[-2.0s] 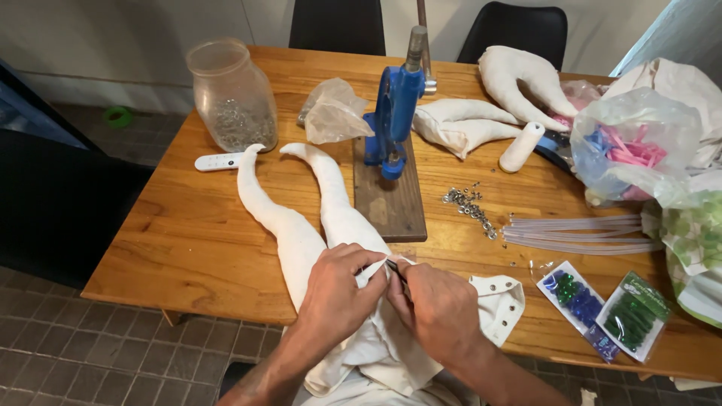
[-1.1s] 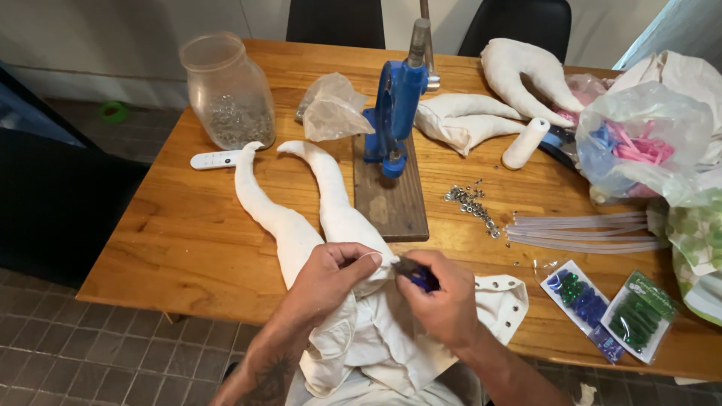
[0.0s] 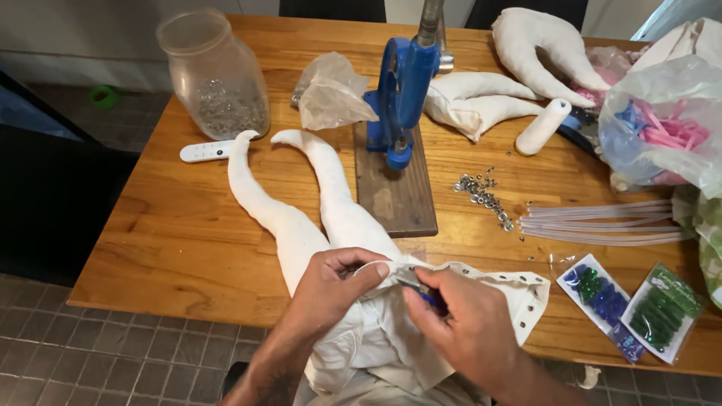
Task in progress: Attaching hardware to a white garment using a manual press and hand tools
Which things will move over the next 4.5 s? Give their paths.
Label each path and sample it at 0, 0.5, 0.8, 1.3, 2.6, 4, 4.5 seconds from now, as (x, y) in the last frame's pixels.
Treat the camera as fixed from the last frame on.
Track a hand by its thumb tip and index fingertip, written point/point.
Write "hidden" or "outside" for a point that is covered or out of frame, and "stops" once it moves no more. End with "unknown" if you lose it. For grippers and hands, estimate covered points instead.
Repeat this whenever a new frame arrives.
dark blue thread snips: (424, 292) (417, 296) (413, 296) (412, 295) (425, 289) (405, 279) (421, 296)
right hand: (408, 295)/(421, 278) (403, 296)/(414, 281) (398, 295)/(412, 280) (398, 291)/(409, 282) (410, 294)/(417, 268) (403, 291)/(406, 266) (407, 300)/(412, 274)

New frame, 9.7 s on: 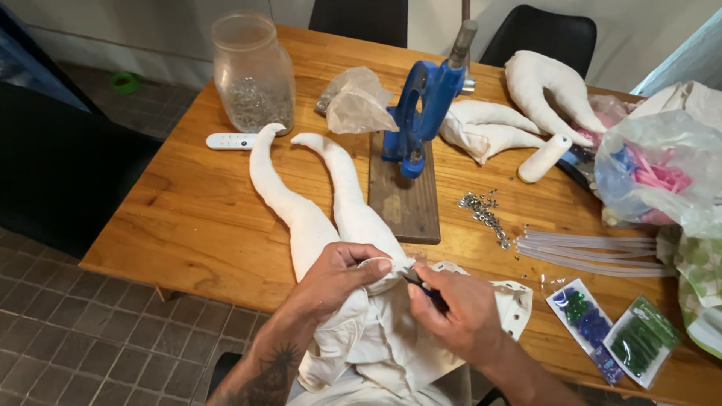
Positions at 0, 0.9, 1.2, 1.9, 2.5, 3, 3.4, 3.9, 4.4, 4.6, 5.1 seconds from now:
white garment with stuffed horns: (370, 314) (370, 316) (371, 317) (372, 315) (373, 309) (375, 308) (381, 304) (391, 293) (391, 285) stops
dark blue thread snips: (425, 289) (418, 292) (414, 291) (412, 289) (418, 289) (419, 293) (475, 252) (533, 205) (543, 209) stops
right hand: (412, 290)/(419, 268) (408, 289)/(414, 273) (402, 291)/(413, 272) (402, 287)/(409, 271) (407, 289)/(413, 271) (406, 288)/(413, 273) (460, 253)/(468, 233) (532, 208)/(530, 203) (481, 217)/(486, 213) (476, 215)/(482, 214) (480, 211)/(484, 210)

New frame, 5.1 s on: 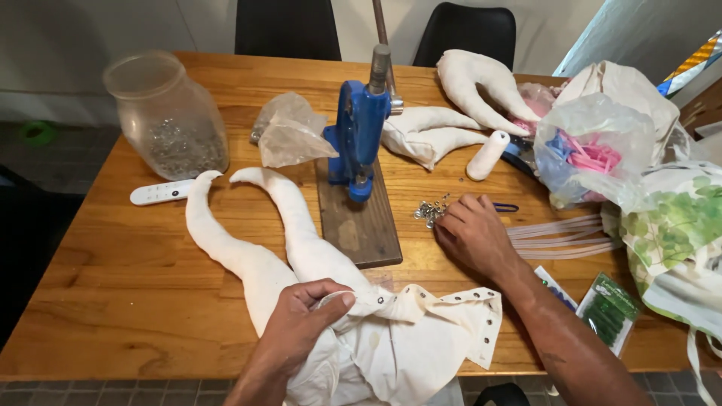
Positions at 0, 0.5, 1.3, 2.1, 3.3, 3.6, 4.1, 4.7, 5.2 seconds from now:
white garment with stuffed horns: (355, 329) (360, 331) (351, 337) (348, 337) (309, 295) (307, 281) (343, 268) (354, 264) (354, 264)
small crumpled clear plastic bag: (290, 130) (290, 130) (290, 130) (290, 130) (286, 111) (294, 91) stops
left hand: (352, 299)/(353, 298) (356, 308)/(357, 313) (353, 310)/(355, 315) (349, 311)/(352, 314) (281, 229)/(282, 228) (282, 210)/(282, 208) (354, 191)/(356, 187) (356, 175)/(355, 171) (356, 175)/(354, 173)
right hand: (436, 224)/(439, 223) (373, 173)/(373, 174) (359, 177)/(362, 174) (354, 237)/(352, 237) (301, 227)/(308, 197) (307, 216)/(317, 201) (368, 186)/(367, 187) (372, 173)/(369, 169) (369, 172)/(371, 172)

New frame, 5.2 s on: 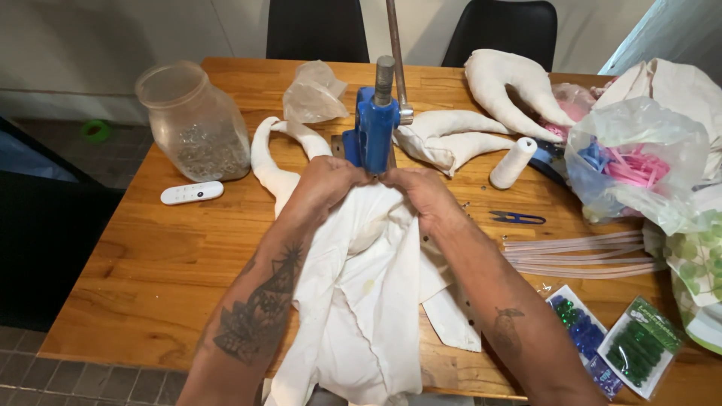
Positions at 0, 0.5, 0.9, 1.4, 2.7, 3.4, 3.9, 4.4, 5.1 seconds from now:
blue-handled press lever: (393, 23) (393, 23) (393, 23) (393, 23) (434, 31) (445, 88) (446, 120) (431, 189) (414, 43)
left hand: (366, 181)/(365, 178) (366, 188)/(365, 184) (367, 186)/(369, 180) (368, 185)/(366, 176) (370, 191)/(370, 182) (342, 177)/(346, 183) (346, 179)/(350, 184) stops
right hand: (379, 178)/(381, 178) (381, 188)/(385, 189) (384, 184)/(385, 184) (383, 184)/(385, 183) outside outside (512, 55)/(474, 60) (500, 162)/(453, 165) outside

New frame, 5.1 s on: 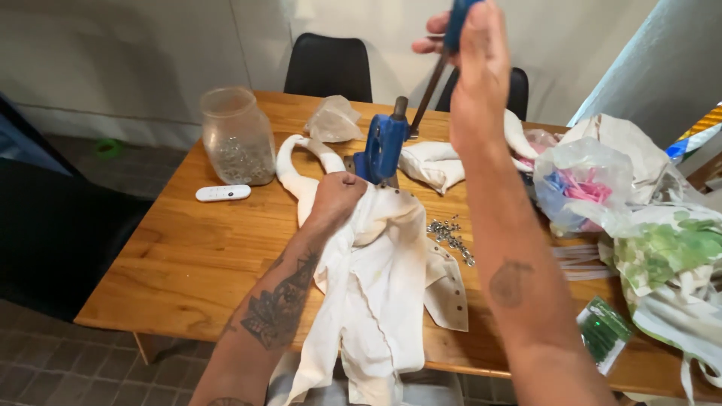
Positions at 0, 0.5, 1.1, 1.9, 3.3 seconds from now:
white garment with stuffed horns: (370, 265) (368, 263) (359, 275) (348, 288) (344, 288)
blue-handled press lever: (443, 61) (409, 67) (409, 67) (409, 67) hidden
left hand: (363, 186)/(365, 190) (358, 189)/(362, 188) (348, 214)/(351, 213) (340, 233)/(336, 224) (304, 221)/(308, 217)
right hand: (476, 24)/(444, 23) (417, 141)/(419, 121) (395, 244)/(396, 239) (367, 298)/(372, 291) outside

